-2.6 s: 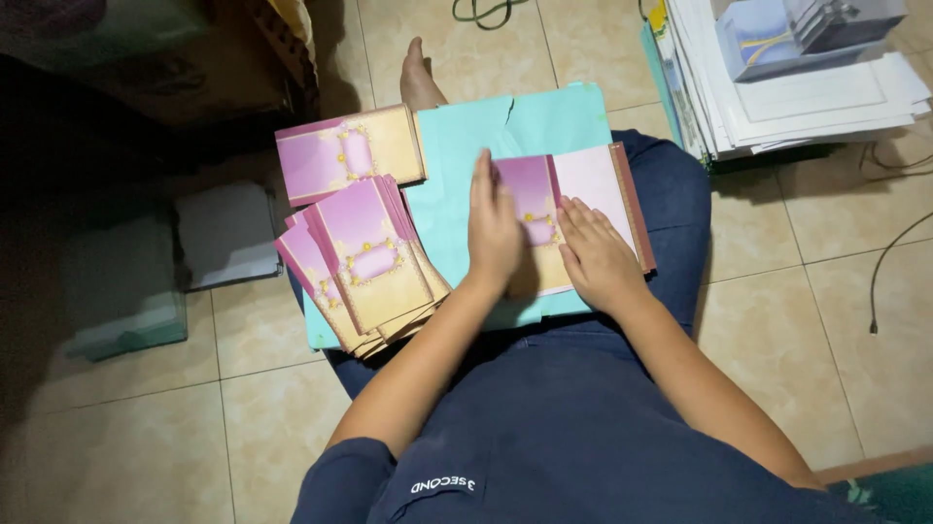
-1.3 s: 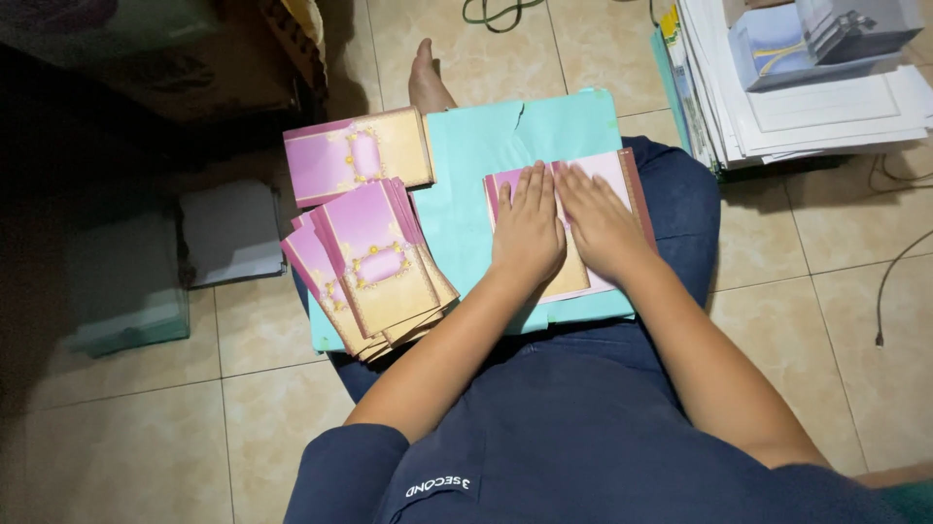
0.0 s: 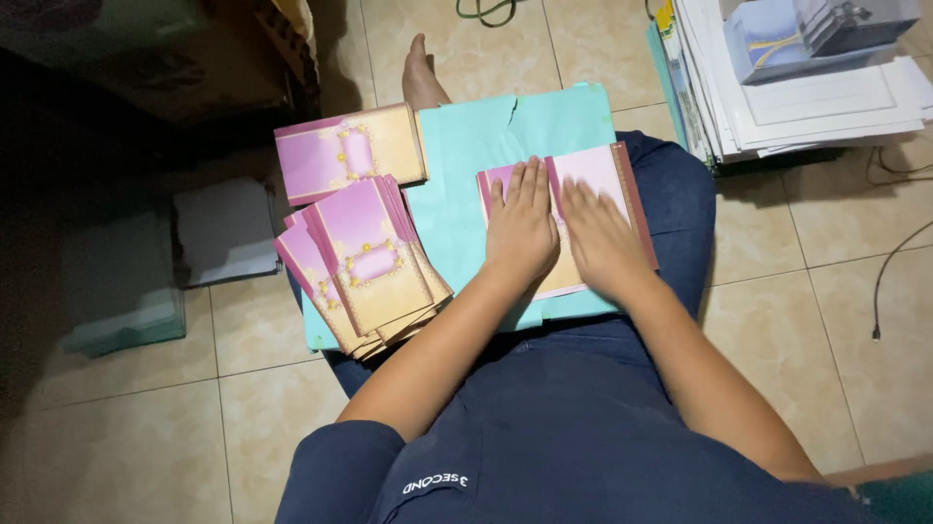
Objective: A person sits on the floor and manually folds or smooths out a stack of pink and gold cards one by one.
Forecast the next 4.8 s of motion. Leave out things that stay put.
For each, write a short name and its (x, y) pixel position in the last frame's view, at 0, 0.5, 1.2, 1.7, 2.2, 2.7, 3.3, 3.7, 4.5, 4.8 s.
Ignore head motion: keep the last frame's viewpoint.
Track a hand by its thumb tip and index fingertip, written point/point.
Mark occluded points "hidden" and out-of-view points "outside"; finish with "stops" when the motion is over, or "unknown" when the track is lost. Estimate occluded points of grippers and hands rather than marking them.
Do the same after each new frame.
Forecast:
pink and gold card: (531, 230) (533, 229) (502, 293) (424, 259) (379, 260) stops
pink and gold card: (595, 170) (595, 170) (595, 170) (595, 170) (595, 170) (573, 221) (531, 231) stops
left hand: (544, 213)/(542, 166) (542, 212)/(536, 166) (509, 365)/(537, 297) (446, 316)/(468, 285) (484, 289)/(480, 247) (562, 267)/(568, 225) (517, 218)/(496, 176) (546, 218)/(546, 176) (547, 209)/(544, 163) (547, 206)/(539, 160)
right hand: (576, 228)/(560, 189) (561, 190)/(542, 153) (590, 263)/(569, 226) (588, 253)/(571, 228) (591, 246)/(580, 225) (640, 227)/(644, 198) (568, 256)/(559, 231) (575, 227)/(553, 194) (567, 210)/(553, 169) (582, 246)/(564, 204)

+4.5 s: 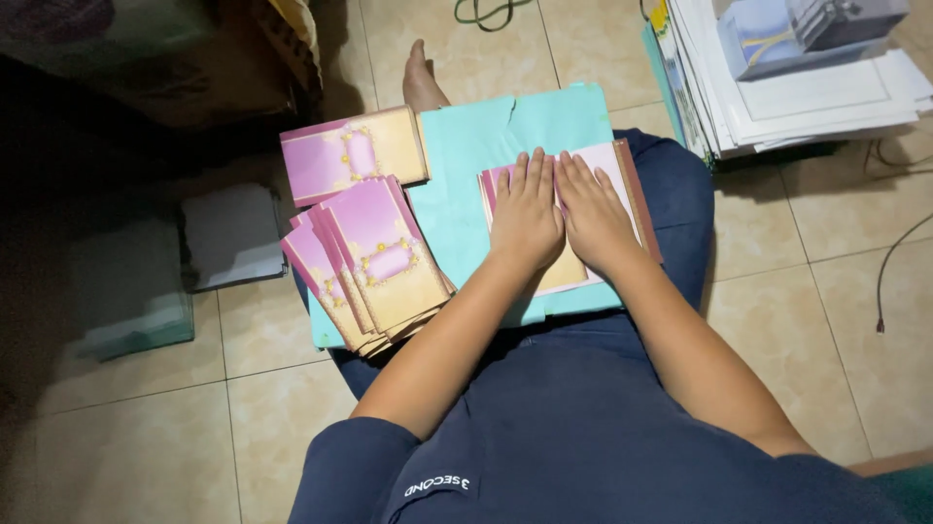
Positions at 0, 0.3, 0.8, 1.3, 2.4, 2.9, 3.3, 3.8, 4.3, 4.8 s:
pink and gold card: (535, 226) (535, 224) (534, 223) (530, 226) (520, 282) (497, 280) (442, 234) (366, 250) stops
pink and gold card: (605, 166) (605, 166) (605, 166) (605, 166) (605, 166) (605, 166) (605, 166) (605, 166) (553, 212) (535, 218)
left hand: (551, 205)/(547, 159) (550, 202)/(542, 157) (550, 200)/(541, 154) (548, 198)/(542, 153) (554, 328)/(559, 252) (520, 338)/(546, 277) (486, 310)/(498, 278) (503, 268)/(504, 232) (535, 228)/(536, 193) (563, 173)/(570, 125)
right hand: (571, 206)/(557, 166) (586, 242)/(567, 201) (592, 258)/(567, 218) (579, 233)/(563, 193) (585, 246)/(577, 219) (591, 235)/(590, 214) (637, 215)/(670, 186) (619, 224)/(654, 199) (601, 237)/(565, 214) (587, 253)/(574, 233)

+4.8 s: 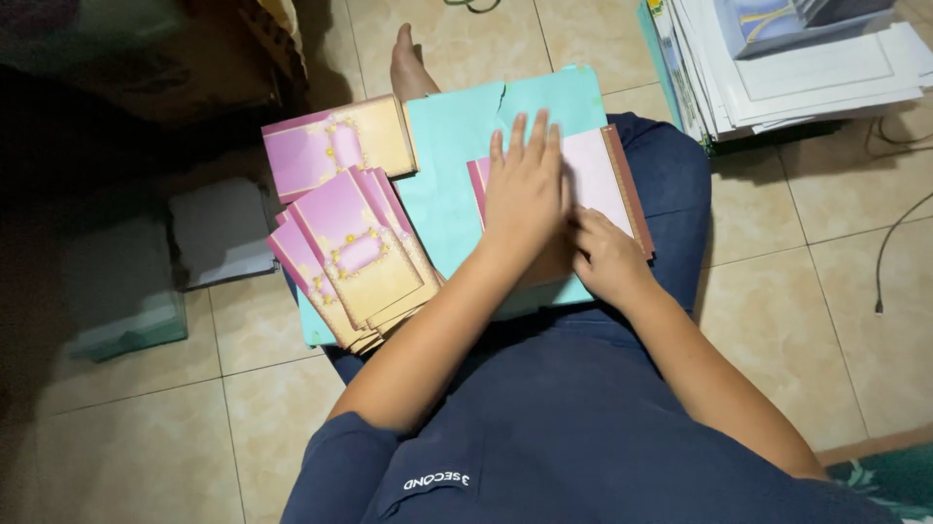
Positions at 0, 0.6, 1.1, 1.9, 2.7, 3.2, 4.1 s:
pink and gold card: (520, 218) (515, 222) (520, 223) (514, 226) (423, 261) (350, 252) (350, 252)
pink and gold card: (590, 175) (590, 175) (590, 175) (590, 175) (590, 175) (590, 175) (521, 229)
left hand: (549, 171)/(555, 122) (536, 187)/(531, 147) (537, 188)/(532, 148) (547, 212)/(538, 170) (443, 326)/(462, 294) (468, 281)/(468, 245) (546, 212)/(540, 170)
right hand: (576, 251)/(563, 231) (575, 238)/(549, 200) (569, 221)/(551, 179) (563, 232)/(549, 193) (587, 205)/(617, 158) (598, 219)/(638, 194) (566, 247)/(559, 221)

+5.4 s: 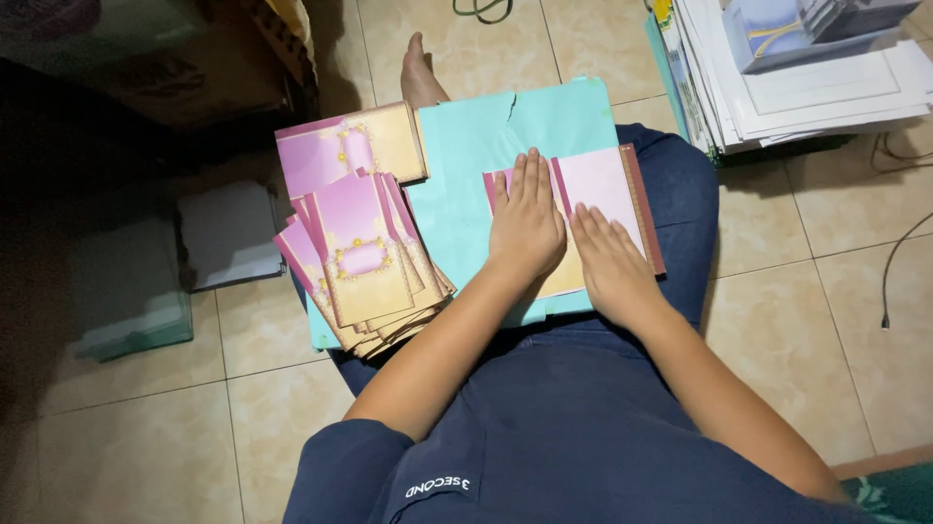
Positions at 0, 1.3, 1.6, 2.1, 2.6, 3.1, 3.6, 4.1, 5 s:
pink and gold card: (535, 229) (538, 232) (538, 231) (536, 230) (536, 230) (534, 224) (532, 255) (389, 251) (378, 258)
pink and gold card: (596, 183) (596, 183) (596, 183) (596, 183) (596, 183) (596, 183) (596, 183) (596, 183) (581, 220)
left hand: (550, 207)/(542, 162) (551, 208)/(545, 164) (551, 207)/(545, 163) (555, 208)/(554, 165) (554, 211)/(547, 165) (567, 250)/(568, 204) (548, 334)/(583, 283) (414, 306)/(441, 271) (574, 250)/(582, 210)
right hand: (587, 252)/(571, 212) (578, 215)/(562, 175) (580, 228)/(566, 188) (575, 212)/(563, 172) (569, 190)/(556, 154) (582, 231)/(569, 194) (571, 186)/(560, 139) (573, 186)/(570, 152) (654, 241)/(646, 213)

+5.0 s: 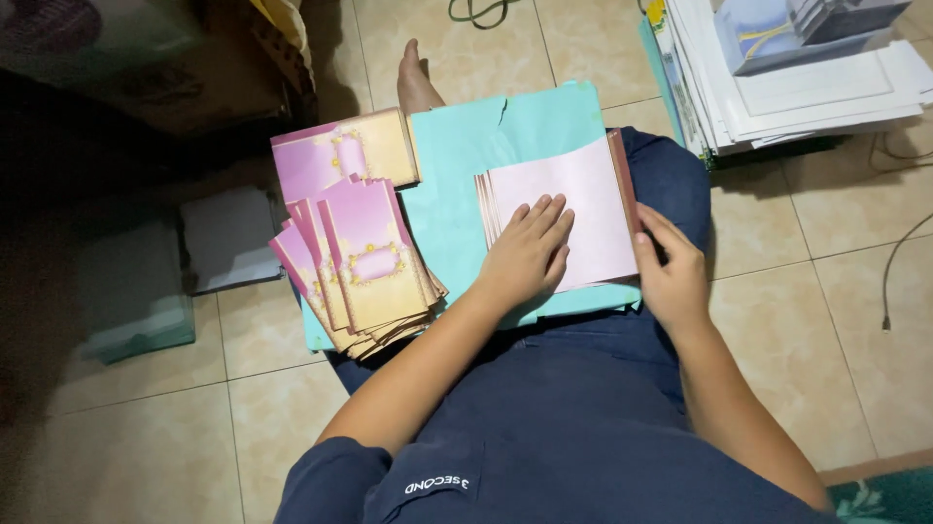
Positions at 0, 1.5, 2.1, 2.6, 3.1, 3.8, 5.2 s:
pink and gold card: (564, 217) (518, 238) (519, 229) (519, 230) (520, 232) (519, 231) (501, 272)
left hand: (564, 248)/(571, 208) (529, 223)/(528, 179) (537, 207)/(529, 166) (536, 207)/(531, 165) (536, 208)/(529, 166) (536, 210)/(527, 169) (504, 325)/(538, 285)
right hand: (642, 237)/(634, 210) (551, 212)/(536, 174) (557, 217)/(544, 179) (562, 242)/(546, 206) (568, 262)/(555, 224) (566, 256)/(555, 217) (560, 189)/(552, 150)

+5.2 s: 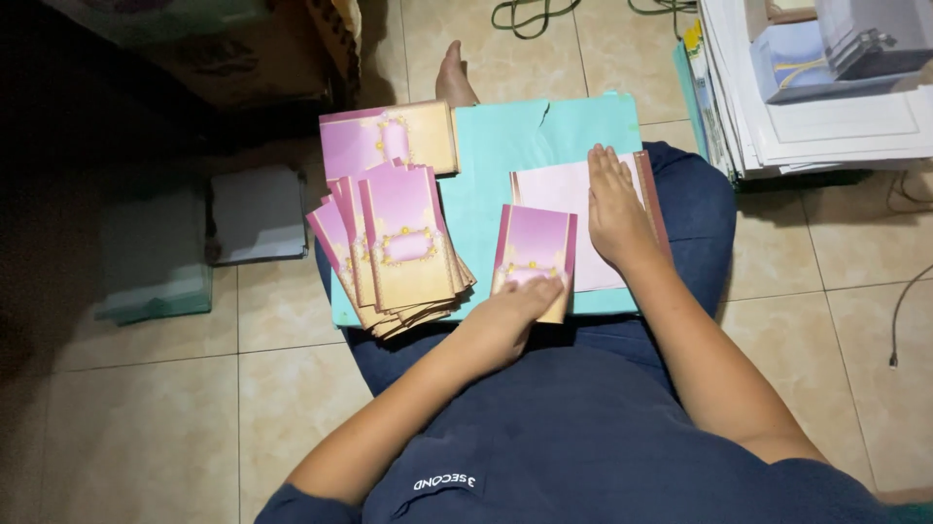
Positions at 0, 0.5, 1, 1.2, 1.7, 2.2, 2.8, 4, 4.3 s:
pink and gold card: (532, 263) (395, 235) stops
pink and gold card: (573, 204) (573, 204) (573, 204) (600, 220) (590, 212) (551, 221) (560, 218) stops
left hand: (527, 317)/(566, 280) (435, 283)/(448, 243) (574, 243)/(577, 206) (592, 253)/(596, 210) (577, 237)/(580, 209) (556, 202)/(549, 158) (576, 205)/(574, 159) (584, 218)/(583, 177) (585, 268)/(593, 221)
right hand: (594, 190)/(590, 150) (590, 190)/(589, 159) (655, 218)/(662, 193) (651, 238)/(664, 216) (615, 232)/(592, 212) (582, 247)/(578, 214) (598, 254)/(587, 214) (598, 258)/(591, 218) (594, 190)/(585, 151)

